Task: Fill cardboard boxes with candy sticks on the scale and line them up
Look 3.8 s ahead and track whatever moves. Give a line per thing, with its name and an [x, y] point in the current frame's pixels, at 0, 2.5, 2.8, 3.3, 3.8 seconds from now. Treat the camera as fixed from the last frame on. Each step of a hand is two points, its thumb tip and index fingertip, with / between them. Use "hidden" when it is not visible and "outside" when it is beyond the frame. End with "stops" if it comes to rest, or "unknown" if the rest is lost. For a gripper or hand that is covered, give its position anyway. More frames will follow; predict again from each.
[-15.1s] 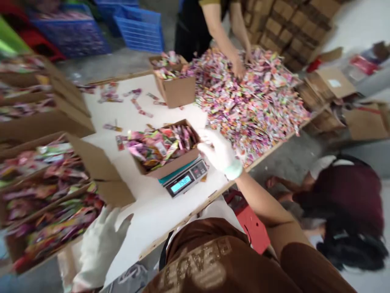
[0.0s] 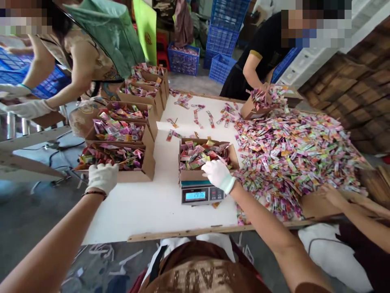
small bunch of candy sticks: hidden [250, 166] [218, 148] hidden hidden
left hand: [124, 164]/[124, 166] [180, 224]/[183, 219] [179, 225]/[182, 219] [174, 227]/[174, 222] [192, 224]/[188, 221]
right hand: [201, 174]/[203, 172] [250, 169]/[248, 167] [227, 157]/[216, 150] [237, 200]/[238, 199] [244, 209]/[244, 209]

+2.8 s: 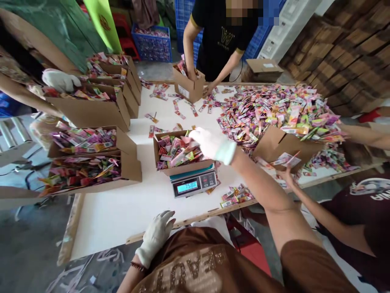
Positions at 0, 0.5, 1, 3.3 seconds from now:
cardboard box of candy sticks: [189, 82] [189, 82] [189, 82] [211, 120]
left hand: [171, 219]/[174, 213] [168, 222]/[168, 217] [188, 214]/[184, 212] unknown
right hand: [205, 144]/[192, 139] [227, 184]/[228, 182] [236, 190]/[235, 190] [221, 135]/[225, 136]

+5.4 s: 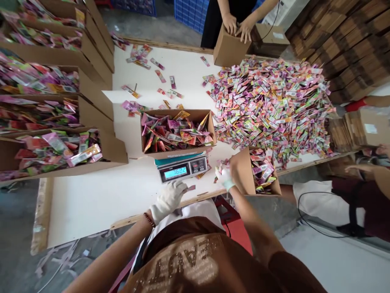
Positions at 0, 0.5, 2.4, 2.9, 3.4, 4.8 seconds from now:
cardboard box of candy sticks: [177, 133] [177, 133] hidden [74, 167] [64, 133] [66, 131]
cardboard box of candy sticks: [257, 173] [257, 173] [192, 138] [159, 142] [162, 141] [175, 132]
purple candy stick: [188, 190] [116, 166] hidden hidden hidden hidden
left hand: [184, 190]/[185, 191] [134, 166]/[133, 157] unknown
right hand: [211, 166]/[213, 159] [222, 131]/[227, 117] [208, 154]/[206, 152] [198, 151]/[197, 141] [169, 134]/[183, 116] [219, 162]/[220, 158]

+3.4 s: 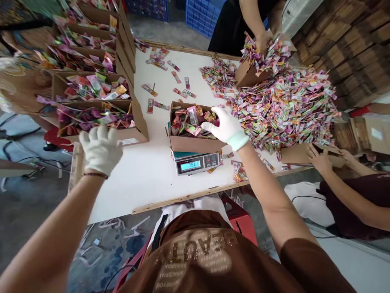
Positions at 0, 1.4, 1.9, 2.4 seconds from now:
left hand: [127, 147]/[119, 135] [167, 207]/[160, 208] unknown
right hand: [199, 124]/[209, 110] [230, 157]/[231, 154] unknown

